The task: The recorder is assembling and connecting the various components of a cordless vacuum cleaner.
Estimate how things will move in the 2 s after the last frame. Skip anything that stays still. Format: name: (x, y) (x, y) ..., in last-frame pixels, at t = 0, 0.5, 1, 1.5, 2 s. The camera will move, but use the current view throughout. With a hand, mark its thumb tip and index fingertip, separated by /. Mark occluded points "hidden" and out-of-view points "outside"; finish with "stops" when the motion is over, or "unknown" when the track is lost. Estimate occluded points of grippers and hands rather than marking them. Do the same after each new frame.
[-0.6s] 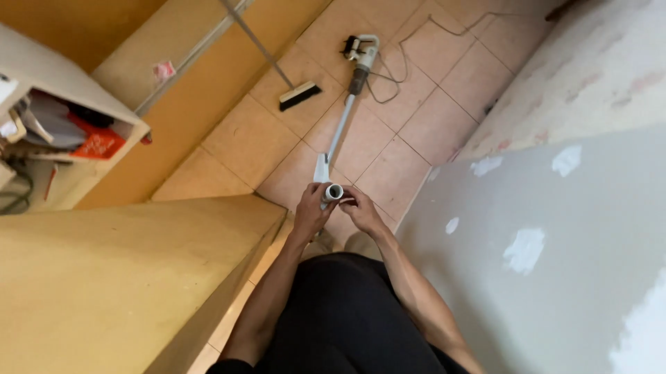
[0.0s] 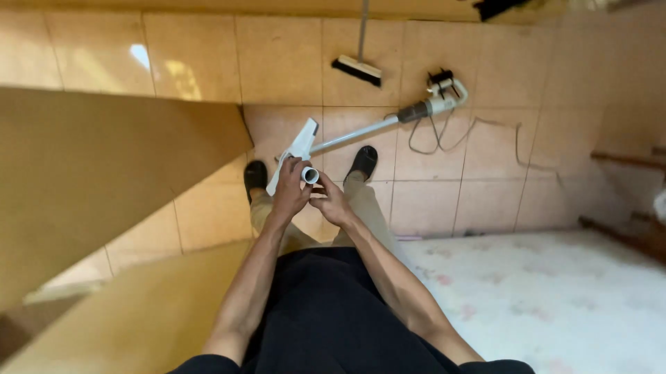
white vacuum floor head: (295, 158) (313, 151) (273, 139) (260, 161) (267, 181)
white stick vacuum body with tube: (383, 124) (383, 124) (383, 124) (383, 124) (326, 127)
left hand: (311, 183)/(308, 162) (337, 166)/(328, 150) (295, 149)/(301, 141) (255, 164)/(260, 160) (262, 184)/(269, 184)
right hand: (312, 203)/(311, 174) (321, 160)/(327, 144) (296, 134)/(291, 127) (277, 107)/(271, 104) (277, 119)/(277, 118)

